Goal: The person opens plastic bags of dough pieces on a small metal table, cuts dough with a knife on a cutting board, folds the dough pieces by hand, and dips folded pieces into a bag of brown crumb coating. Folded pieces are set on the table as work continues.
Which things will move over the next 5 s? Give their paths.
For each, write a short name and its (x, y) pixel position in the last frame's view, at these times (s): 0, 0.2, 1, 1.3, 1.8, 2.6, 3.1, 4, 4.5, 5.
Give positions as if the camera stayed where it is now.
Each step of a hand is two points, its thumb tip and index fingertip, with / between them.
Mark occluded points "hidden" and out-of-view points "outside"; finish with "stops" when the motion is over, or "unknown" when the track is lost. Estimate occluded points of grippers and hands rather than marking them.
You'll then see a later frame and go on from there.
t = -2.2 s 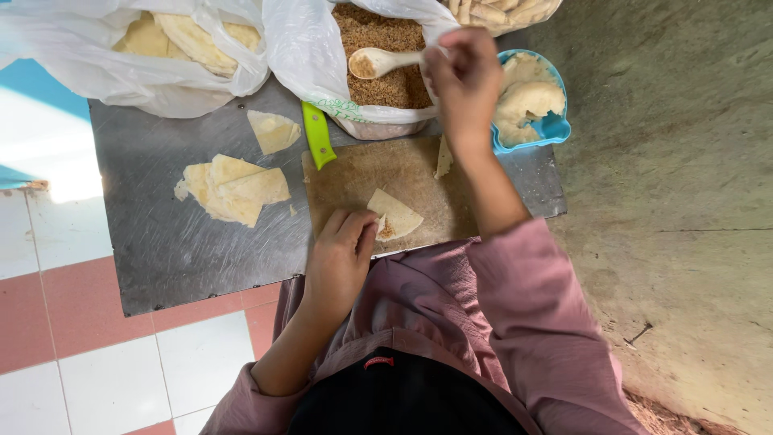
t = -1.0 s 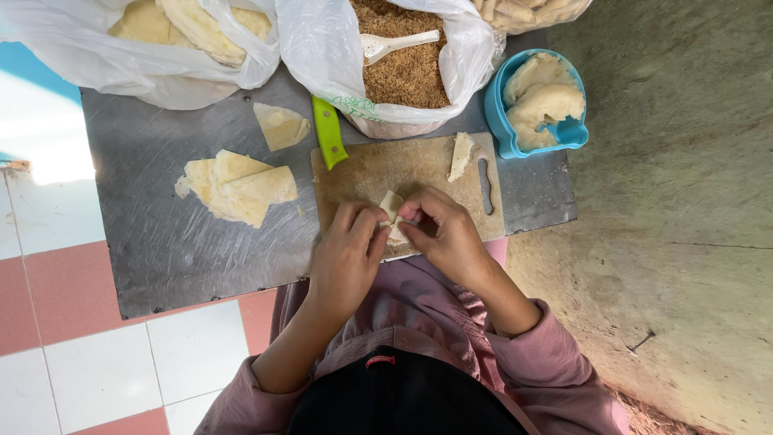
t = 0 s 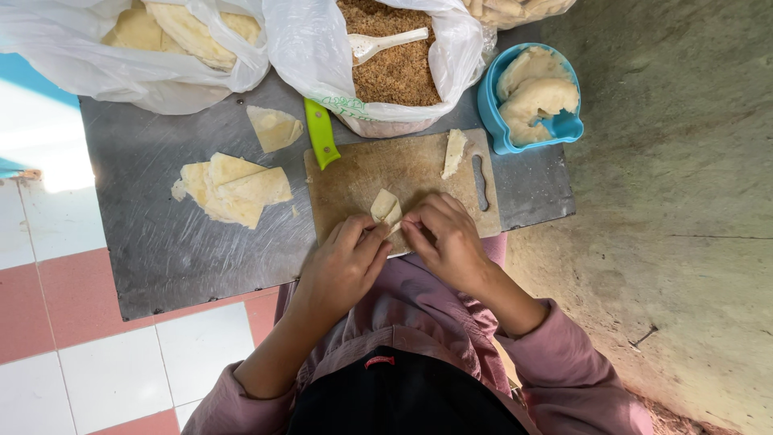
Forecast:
thin dough wrapper with brown filling: (386, 211) (386, 209) (386, 211) (383, 209) (386, 209) (384, 202) (383, 199) (375, 194) (418, 127) hidden
triangular dough piece: (273, 128) (273, 128) (273, 128) (273, 128) (273, 128) (273, 128) (273, 128) (273, 128) (282, 128) (311, 154)
left hand: (388, 248)/(386, 227) (385, 239)/(382, 228) (383, 237)/(379, 225) (383, 218)/(375, 216) (384, 230)/(377, 223) (386, 221)/(377, 206) (378, 234)/(380, 210) (315, 204)/(314, 155) (279, 133)/(272, 112) (319, 166)/(293, 121)
right hand: (403, 226)/(409, 222) (399, 225)/(404, 221) (395, 236)/(394, 220) (396, 217)/(399, 210) (395, 229)/(395, 214) (390, 222)/(391, 205) (392, 221)/(383, 196) (387, 202)/(378, 184) (432, 138)/(436, 113) (477, 72)/(474, 68)

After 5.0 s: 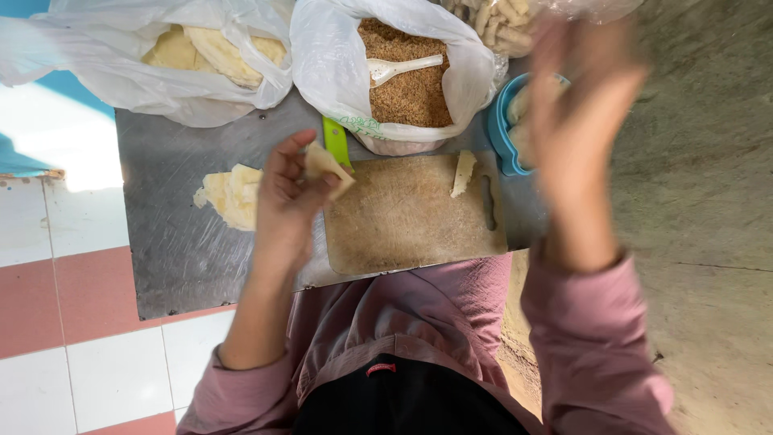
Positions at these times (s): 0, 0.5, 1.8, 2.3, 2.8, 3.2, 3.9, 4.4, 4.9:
triangular dough piece: (326, 169) (404, 215) (289, 154) stops
thin dough wrapper sheet: (275, 198) (275, 198) (413, 212) (423, 213) (429, 186) (370, 210) (417, 211) (432, 227) (416, 226)
torn dough wrapper scrap: hidden hidden hidden (376, 214) (306, 201) (330, 200) stops
left hand: (333, 180)/(311, 137) (385, 209)/(390, 195) (397, 225)/(399, 210) (356, 208)/(361, 200) (286, 198)/(293, 184) (354, 229)/(350, 215) (417, 220)/(415, 187) (410, 228)/(411, 182) (392, 235)/(382, 190)
right hand: (488, 99)/(486, 95) (435, 192)/(428, 187) (414, 228)/(415, 220) (454, 207)/(452, 202) (432, 184)/(434, 176) (388, 205)/(384, 207) (509, 194)/(509, 174) (533, 178)/(534, 161) (455, 225)/(428, 208)

